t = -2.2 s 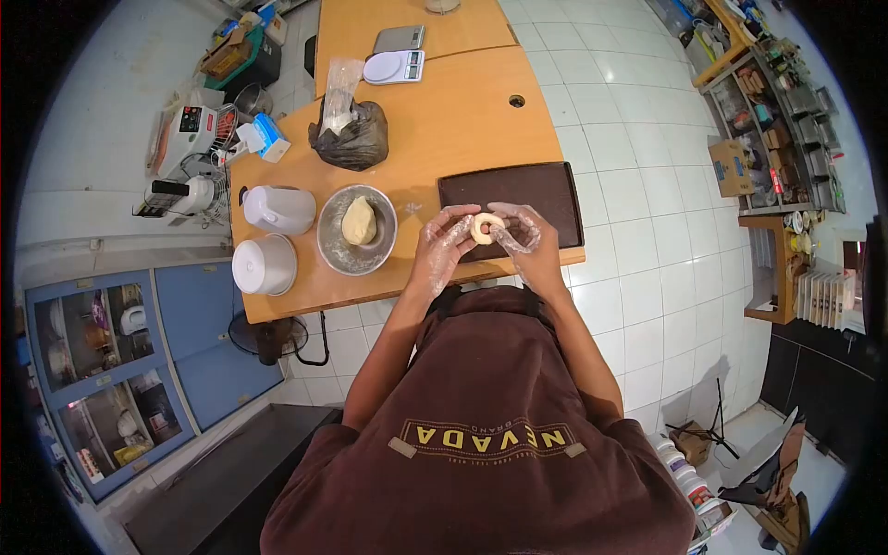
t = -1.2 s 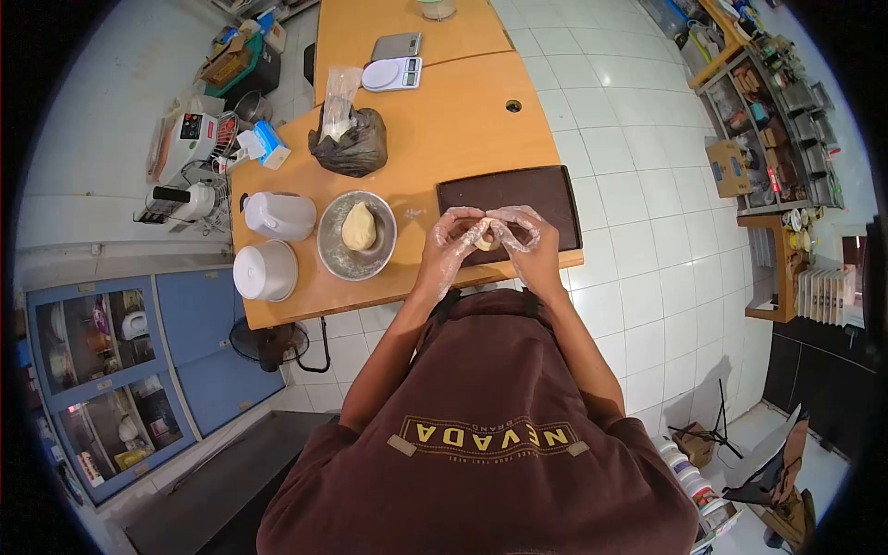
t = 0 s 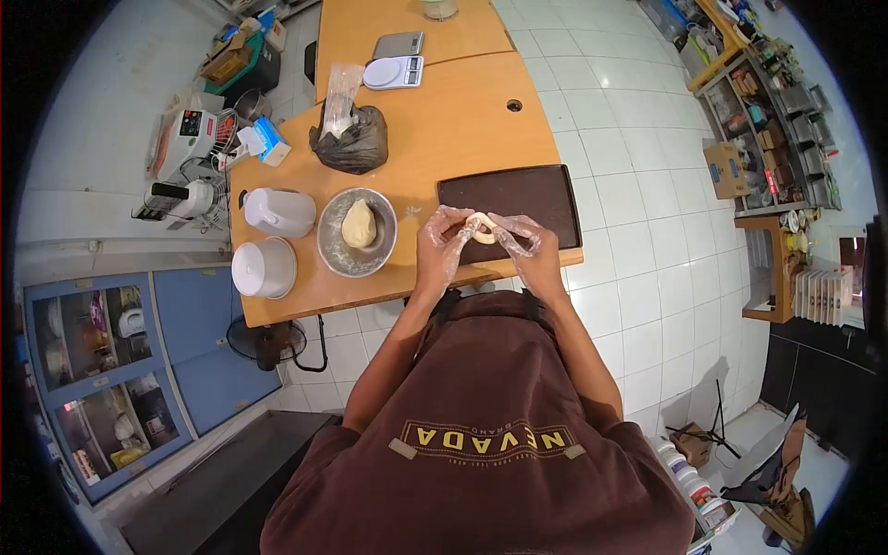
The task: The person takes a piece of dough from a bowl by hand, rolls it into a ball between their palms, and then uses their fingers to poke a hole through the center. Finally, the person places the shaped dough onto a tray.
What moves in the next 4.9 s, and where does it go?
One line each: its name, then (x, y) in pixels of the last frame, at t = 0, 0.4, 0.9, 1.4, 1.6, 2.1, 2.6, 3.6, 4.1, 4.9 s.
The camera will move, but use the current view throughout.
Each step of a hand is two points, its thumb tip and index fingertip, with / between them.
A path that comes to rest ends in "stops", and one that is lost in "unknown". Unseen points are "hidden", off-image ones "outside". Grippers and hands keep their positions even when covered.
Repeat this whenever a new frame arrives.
small dough ring: (483, 229) (488, 228) (493, 237) (492, 243) (492, 246) (489, 242) (470, 246) (414, 219) (411, 218) (422, 198)
left hand: (477, 227)/(474, 216) (480, 230)/(479, 217) (487, 234)/(489, 231) (483, 237)/(484, 232) (483, 239)/(484, 234) (474, 233)/(475, 230) (453, 237)/(458, 233) (395, 215)/(403, 208) (398, 209)/(404, 207) (416, 203)/(419, 192)
right hand: (500, 234)/(494, 216) (494, 237)/(495, 213) (505, 231)/(508, 206) (500, 234)/(497, 225) (501, 237)/(498, 228) (499, 237)/(493, 227) (478, 244)/(470, 230) (418, 216)/(417, 200) (420, 211)/(418, 200) (428, 195)/(428, 179)

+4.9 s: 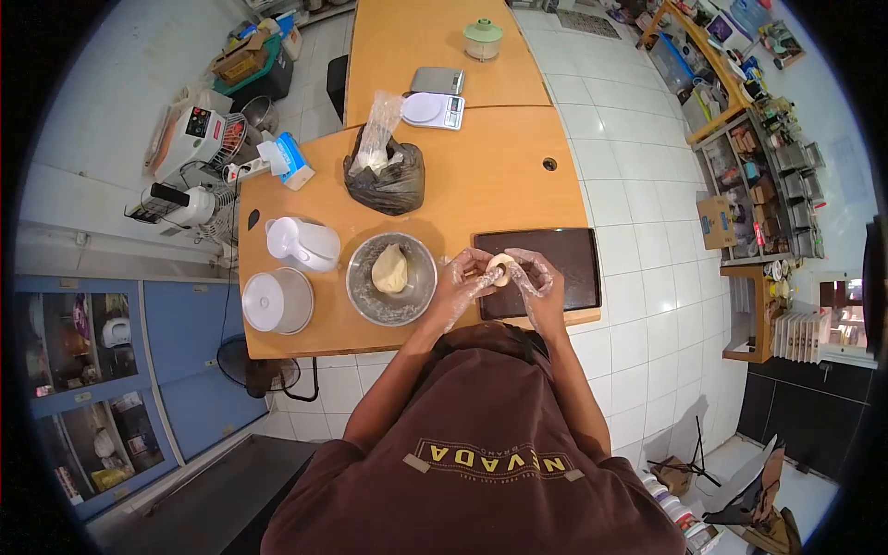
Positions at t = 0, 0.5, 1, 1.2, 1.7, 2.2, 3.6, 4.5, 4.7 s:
small dough ring: (499, 269) (506, 265) (506, 270) (503, 270) (498, 268) (499, 275) (501, 277) (501, 288) (501, 287)
right hand: (509, 268)/(509, 252) (515, 269)/(516, 252) (513, 269)/(517, 250) (510, 273)/(511, 254) (509, 275)/(511, 252) (512, 274)/(508, 260) (510, 282)/(515, 254) (515, 286)/(512, 275) (512, 287)/(510, 274)

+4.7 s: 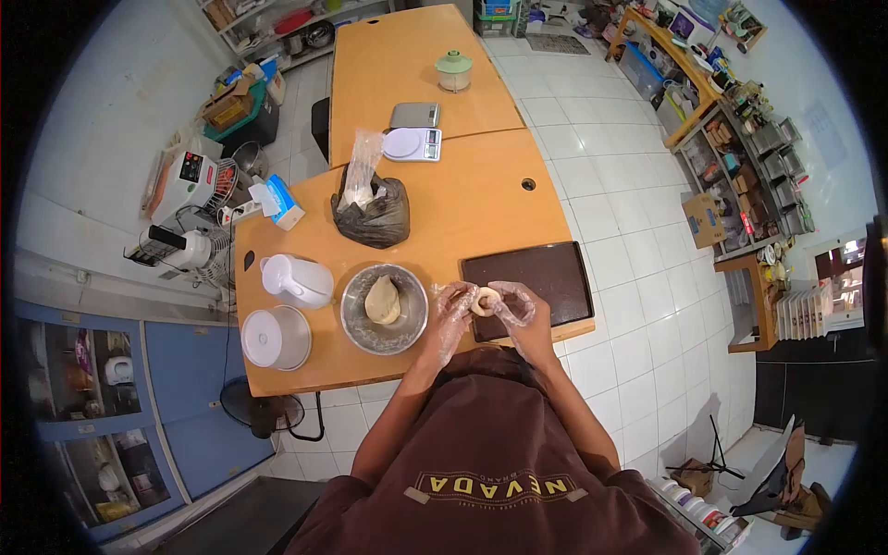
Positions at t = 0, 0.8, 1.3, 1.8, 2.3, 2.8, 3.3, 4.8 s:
small dough ring: (486, 301) (489, 302) (501, 291) (514, 283) (519, 275) (531, 271) (534, 285) (478, 266)
left hand: (470, 295)/(472, 286) (484, 299)/(484, 292) (488, 285)/(491, 281) (506, 282)/(508, 275) (503, 271)/(505, 266) (516, 268)/(517, 258) (527, 286)/(522, 276) (479, 289)/(475, 269)
right hand: (496, 300)/(492, 288) (497, 305)/(496, 292) (505, 295)/(505, 282) (525, 287)/(523, 267) (530, 278)/(527, 259) (542, 272)/(539, 249) (540, 284)/(537, 269) (488, 270)/(486, 259)

